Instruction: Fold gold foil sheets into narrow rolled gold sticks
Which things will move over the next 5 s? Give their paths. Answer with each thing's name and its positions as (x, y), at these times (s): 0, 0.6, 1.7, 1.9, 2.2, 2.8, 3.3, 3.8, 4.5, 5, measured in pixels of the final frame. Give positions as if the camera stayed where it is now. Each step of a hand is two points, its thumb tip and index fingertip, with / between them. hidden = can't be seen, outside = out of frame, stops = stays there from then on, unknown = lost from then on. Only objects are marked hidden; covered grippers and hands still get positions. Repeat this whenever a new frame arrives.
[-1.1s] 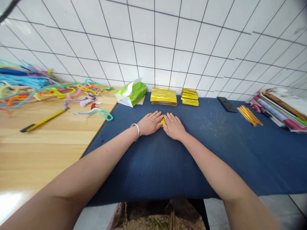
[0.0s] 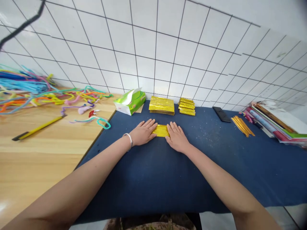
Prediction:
left hand: (157, 134)/(158, 124) (158, 140)/(161, 129) (158, 143)/(159, 130) (155, 134)/(158, 128) (153, 131)/(156, 127) (152, 133)/(150, 119) (152, 133)/(152, 123) (149, 131)/(150, 132) (151, 131)/(149, 136) (151, 133)/(148, 133)
right hand: (167, 136)/(168, 125) (164, 138)/(164, 127) (164, 145)/(163, 131) (167, 139)/(165, 131) (171, 133)/(170, 131) (171, 135)/(172, 123) (172, 134)/(174, 118) (176, 132)/(174, 131) (173, 133)/(171, 135) (172, 134)/(174, 135)

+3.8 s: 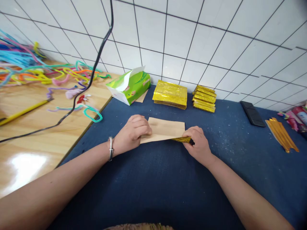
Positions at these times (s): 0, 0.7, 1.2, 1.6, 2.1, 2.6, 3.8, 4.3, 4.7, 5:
left hand: (147, 133)/(150, 135) (149, 136)/(147, 141) (152, 135)/(147, 135) (151, 135)/(144, 134) (153, 144)/(162, 140) (155, 147)/(166, 142) (162, 155)/(168, 142) stops
right hand: (185, 139)/(182, 138) (181, 140)/(178, 142) (179, 139)/(183, 142) (180, 139)/(182, 141) (183, 139)/(182, 135) (184, 141)/(182, 135) (181, 142)/(177, 138) (179, 154)/(173, 142) (186, 156)/(179, 147) (191, 144)/(187, 142)

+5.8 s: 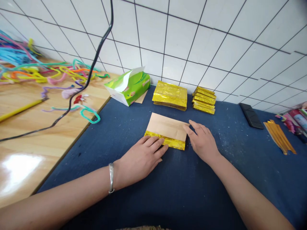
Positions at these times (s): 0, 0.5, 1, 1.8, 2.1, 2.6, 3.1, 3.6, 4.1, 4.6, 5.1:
gold foil sheet with tan paper backing: (167, 132) (168, 137) (170, 144) (169, 145) (169, 144) (165, 152) (163, 148) (163, 145) stops
left hand: (163, 159)/(169, 148) (164, 159)/(164, 152) (162, 155)/(159, 153) (159, 153)/(159, 148) (155, 146)/(161, 143) (153, 144)/(163, 143) (151, 141)/(160, 142) (155, 142)/(159, 143) (155, 147)/(158, 142) (155, 148)/(159, 145) (156, 149)/(158, 146)
right hand: (193, 135)/(185, 126) (194, 136)/(186, 133) (189, 141)/(182, 139) (184, 147)/(180, 147) (181, 151)/(177, 152) (179, 160)/(173, 160) (179, 155)/(176, 153) (178, 146)/(175, 141) (181, 144)/(178, 135) (183, 144)/(181, 133) (177, 150)/(174, 149)

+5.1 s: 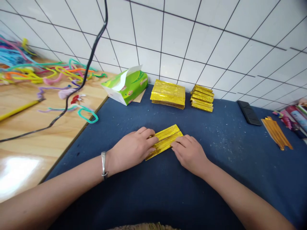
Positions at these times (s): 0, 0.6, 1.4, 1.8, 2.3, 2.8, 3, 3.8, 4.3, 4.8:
gold foil sheet with tan paper backing: (163, 141) (165, 145) (166, 145) (166, 146) (167, 144) (167, 144) (167, 145) (174, 131) (177, 131) (175, 134)
left hand: (155, 147)/(157, 144) (160, 155)/(162, 148) (159, 153)/(165, 148) (159, 154)/(168, 146) (160, 154)/(168, 146) (161, 156)/(168, 148) (157, 154)/(169, 148) (167, 135)/(176, 135) (169, 145)/(178, 136) (174, 161)/(178, 138)
right hand: (175, 148)/(173, 147) (175, 147)/(173, 143) (172, 155)/(170, 143) (174, 155)/(172, 145) (175, 153)/(173, 144) (176, 151)/(173, 144) (177, 147)/(174, 143) (190, 136)/(183, 125) (181, 140)/(176, 126) (176, 126)/(176, 115)

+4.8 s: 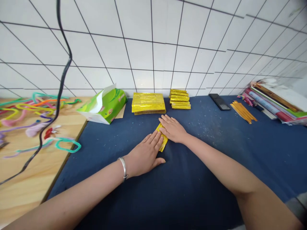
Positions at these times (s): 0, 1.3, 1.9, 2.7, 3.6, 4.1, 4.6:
left hand: (167, 160)/(166, 139) (163, 161)/(171, 146) (167, 170)/(171, 148) (146, 145)/(159, 142) (145, 150)/(158, 144) (148, 151)/(157, 143) (153, 144)/(158, 142)
right hand: (161, 128)/(160, 119) (158, 131)/(155, 119) (168, 132)/(161, 125) (170, 145)/(163, 138) (170, 146)/(163, 144) (169, 144)/(165, 144) (169, 143)/(166, 145)

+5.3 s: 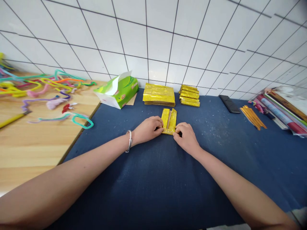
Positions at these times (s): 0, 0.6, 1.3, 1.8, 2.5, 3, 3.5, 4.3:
gold foil sheet with tan paper backing: (168, 122) (169, 122) (169, 122) (169, 120) (168, 120) (169, 121) (169, 121) (175, 120)
left hand: (164, 129)/(161, 132) (164, 130)/(159, 133) (163, 130)/(163, 131) (161, 144)/(168, 134) (167, 147)/(172, 136) (169, 147)/(172, 136) (168, 148)/(172, 135) (166, 139)/(171, 132)
right hand: (176, 134)/(177, 136) (176, 133)/(178, 136) (177, 134)/(173, 134) (174, 139)/(171, 134) (174, 139)/(170, 134) (186, 134)/(177, 134) (181, 138)/(173, 134) (178, 141)/(170, 135)

